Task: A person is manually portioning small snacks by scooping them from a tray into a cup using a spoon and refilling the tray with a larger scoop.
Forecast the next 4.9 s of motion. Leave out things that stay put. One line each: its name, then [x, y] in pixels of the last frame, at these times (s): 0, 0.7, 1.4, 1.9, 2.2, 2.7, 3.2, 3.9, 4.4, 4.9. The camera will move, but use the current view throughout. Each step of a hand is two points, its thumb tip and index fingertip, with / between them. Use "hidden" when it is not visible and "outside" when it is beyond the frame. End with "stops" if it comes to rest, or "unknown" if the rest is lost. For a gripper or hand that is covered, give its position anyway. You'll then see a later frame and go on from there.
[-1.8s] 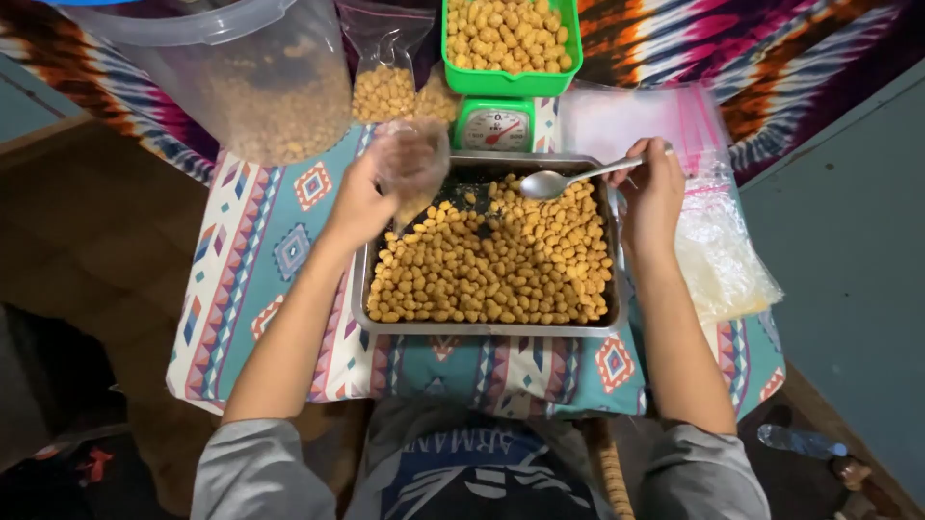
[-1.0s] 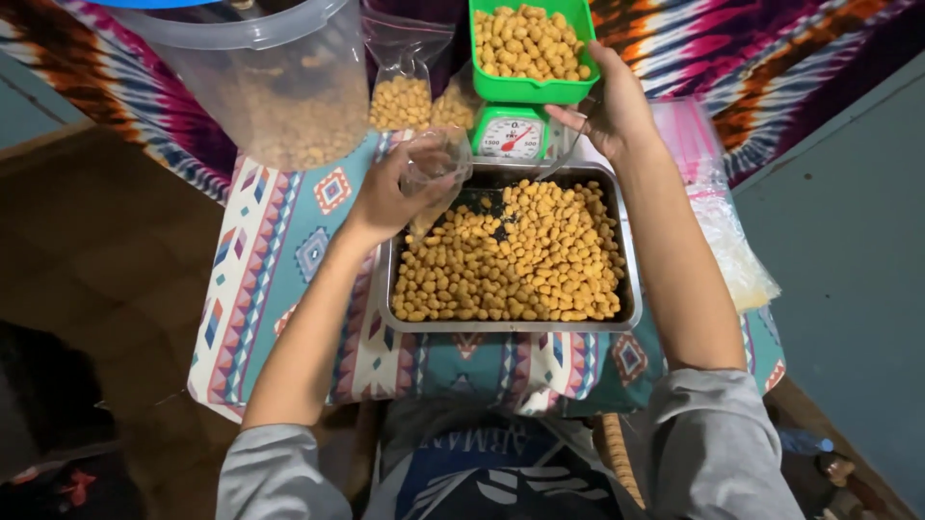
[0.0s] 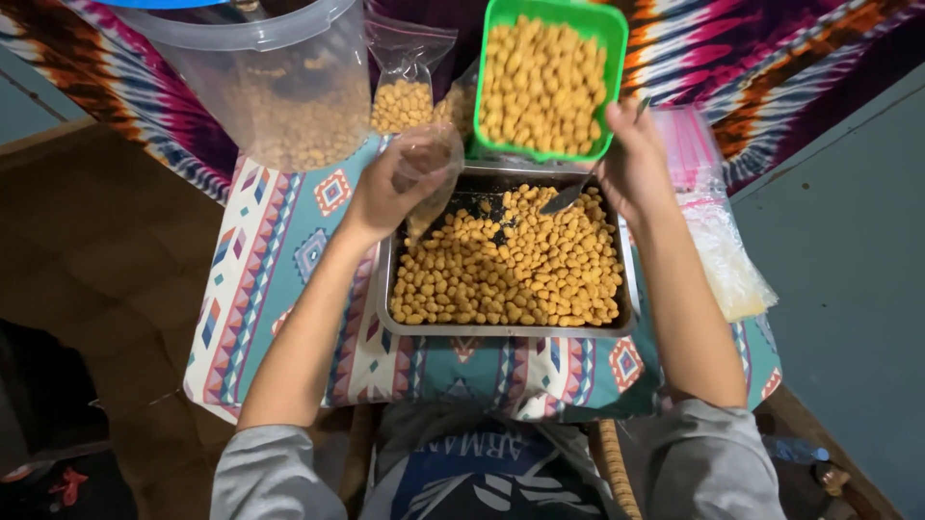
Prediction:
green plastic scale bowl: [548, 82] [541, 147] [530, 161] [522, 164] [522, 165] [530, 174] [540, 164] [554, 76] [534, 52] [537, 50]
metal spoon: [587, 179] [582, 214] [584, 216] [586, 214] [586, 202] [582, 230] [588, 203] [596, 166] [583, 138] [580, 142]
left hand: [446, 172]/[440, 136] [453, 178]/[440, 148] [456, 173]/[443, 147] [457, 183]/[444, 148] [457, 184]/[446, 150] [457, 184]/[444, 149] [450, 176]/[441, 143] [453, 185]/[446, 147] stops
right hand: [600, 102]/[596, 84] [585, 167]/[615, 172] [581, 183]/[613, 185] [557, 208]/[598, 184] [553, 207]/[594, 184] [557, 222]/[604, 186] [566, 223]/[624, 189] [627, 44]/[593, 45] [590, 15]/[567, 30] [604, 9]/[567, 31]

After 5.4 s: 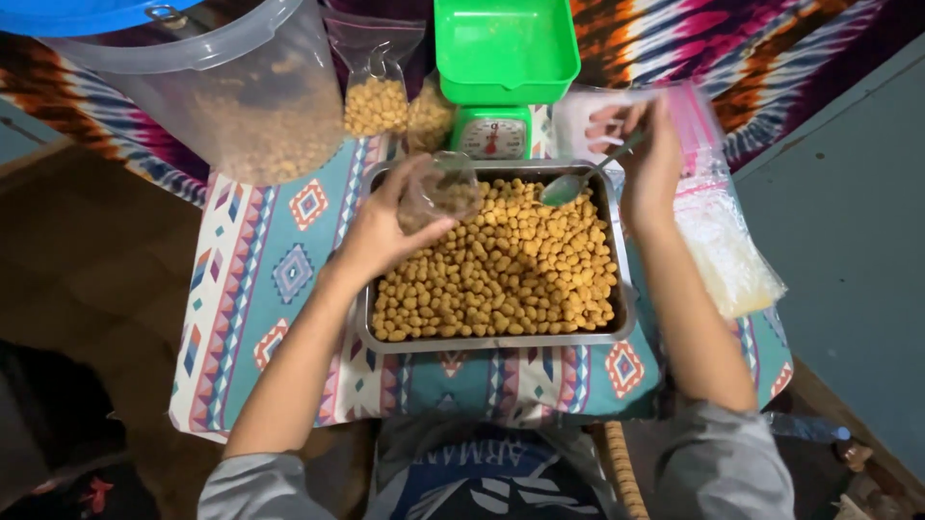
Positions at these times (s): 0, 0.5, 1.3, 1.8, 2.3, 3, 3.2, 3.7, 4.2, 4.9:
metal spoon: [596, 169] [597, 183] [578, 171] [570, 187] [578, 211] [562, 223] [541, 221] [588, 198] [549, 227] [549, 240]
small open clear plastic bag: [438, 194] [448, 199] [464, 222] [461, 222] [454, 215] [465, 229] [460, 228] [462, 220] stops
left hand: [453, 227]/[430, 157] [456, 230]/[443, 171] [482, 261]/[470, 190] [474, 259]/[471, 194] [461, 244]/[451, 194] [480, 263]/[478, 207] [476, 262]/[475, 204] [475, 249]/[468, 195] stops
right hand: [666, 99]/[633, 133] [666, 159]/[623, 182] [635, 163]/[615, 166] [613, 166]/[598, 170] [621, 169]/[593, 185] [610, 169]/[584, 187] [609, 176]/[589, 193] [651, 158]/[622, 176] [590, 179]/[566, 204] [578, 189]/[561, 225]

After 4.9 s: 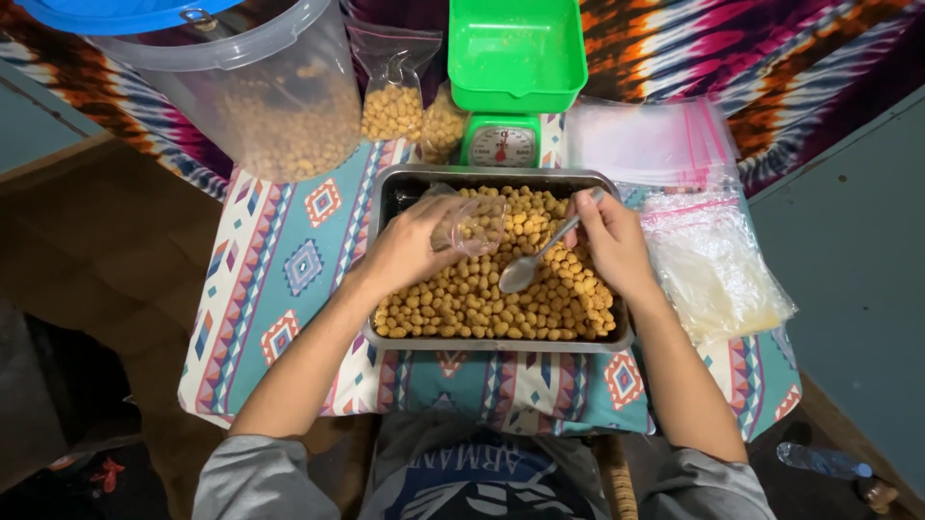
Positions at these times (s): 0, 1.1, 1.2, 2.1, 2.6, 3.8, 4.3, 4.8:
metal spoon: [549, 244] [560, 220] [543, 229] [525, 257] [557, 233] [590, 230] [544, 210] [540, 207]
left hand: [475, 252]/[472, 204] [476, 253]/[472, 205] [474, 251]/[472, 204] [478, 252]/[474, 203] [475, 249]/[471, 202] [477, 253]/[475, 205] [470, 248]/[478, 213] [474, 251]/[475, 245]
right hand: [579, 194]/[563, 229] [610, 190]/[576, 210] [587, 201]/[559, 221] [560, 212]/[545, 238] [615, 182]/[587, 208] [649, 170]/[618, 199] [609, 197]/[576, 204] [563, 221]/[546, 223]

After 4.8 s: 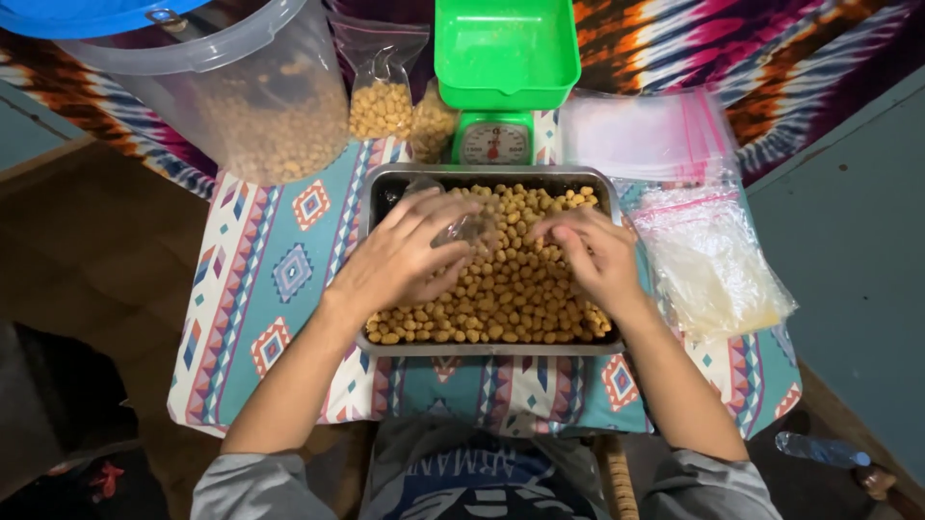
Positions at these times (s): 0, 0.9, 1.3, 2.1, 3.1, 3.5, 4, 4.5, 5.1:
metal spoon: [532, 210] [523, 205] [572, 202] [555, 216] [574, 205] [570, 208] [552, 213] [578, 193] [565, 195]
small open clear plastic bag: [455, 221] [439, 199] [445, 205] [457, 195] [450, 197] [452, 201] [450, 201] [416, 166] [451, 200]
left hand: [464, 257]/[464, 251] [456, 258]/[461, 246] [466, 259]/[467, 247] [473, 234]/[470, 225] [459, 239]/[457, 231] [463, 239]/[459, 232] [464, 239]/[459, 233] [421, 204]/[419, 193] [457, 241]/[455, 238]
right hand: [555, 225]/[538, 227] [582, 209]/[558, 209] [636, 185]/[606, 192] [586, 186]/[569, 203] [630, 165]/[602, 181] [630, 165]/[602, 180] [613, 182]/[586, 194] [630, 167]/[604, 177] [614, 171]/[592, 178]

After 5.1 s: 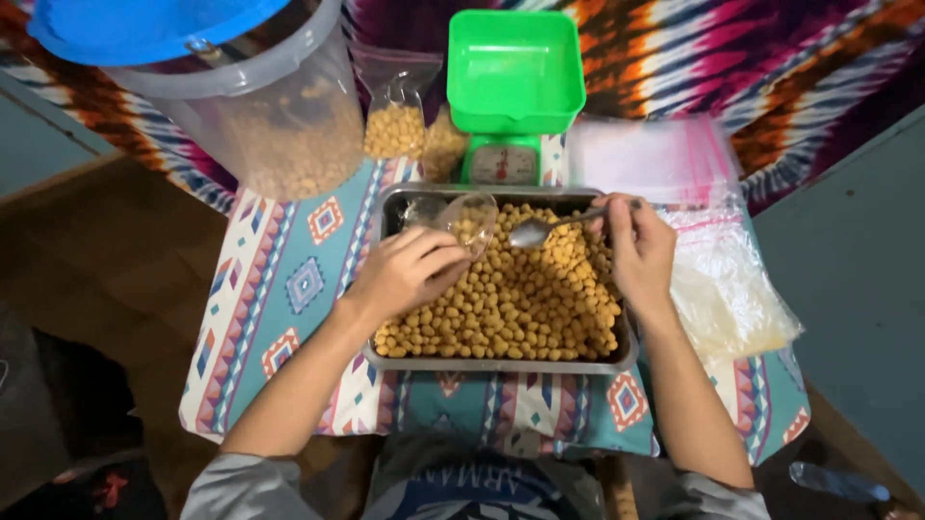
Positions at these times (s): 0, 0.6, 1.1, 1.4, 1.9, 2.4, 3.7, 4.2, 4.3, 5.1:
metal spoon: [571, 220] [552, 237] [559, 237] [549, 235] [574, 226] [579, 227] [577, 233] [592, 236] [578, 239] [562, 249]
right hand: [618, 198]/[597, 204] [595, 199]/[576, 217] [610, 198]/[588, 210] [615, 200]/[583, 213] [645, 193]/[610, 202] [654, 186]/[616, 197] [635, 193]/[601, 202] [643, 207]/[617, 216] [625, 209]/[600, 218] [610, 199]/[585, 215]

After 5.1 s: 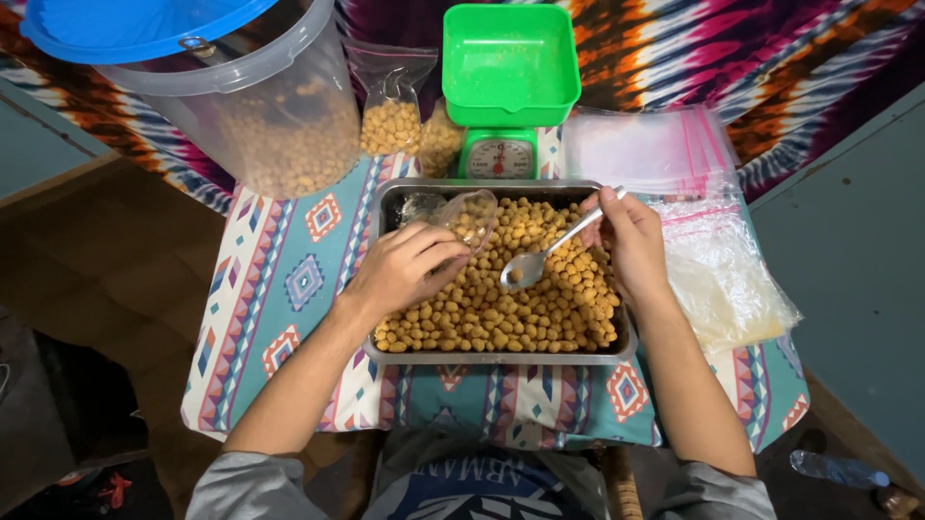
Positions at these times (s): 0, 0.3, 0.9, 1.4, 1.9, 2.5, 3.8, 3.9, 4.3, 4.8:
metal spoon: [559, 241] [548, 234] [557, 206] [549, 227] [543, 237] [556, 245] [582, 232] [581, 232] [591, 216] [542, 232]
right hand: [607, 190]/[582, 207] [609, 195]/[578, 214] [605, 193]/[581, 198] [597, 201]/[568, 216] [583, 202]/[560, 217] [611, 201]/[585, 218] [641, 187]/[612, 203] [645, 185]/[615, 201] [660, 181]/[627, 192] [601, 203]/[581, 215]

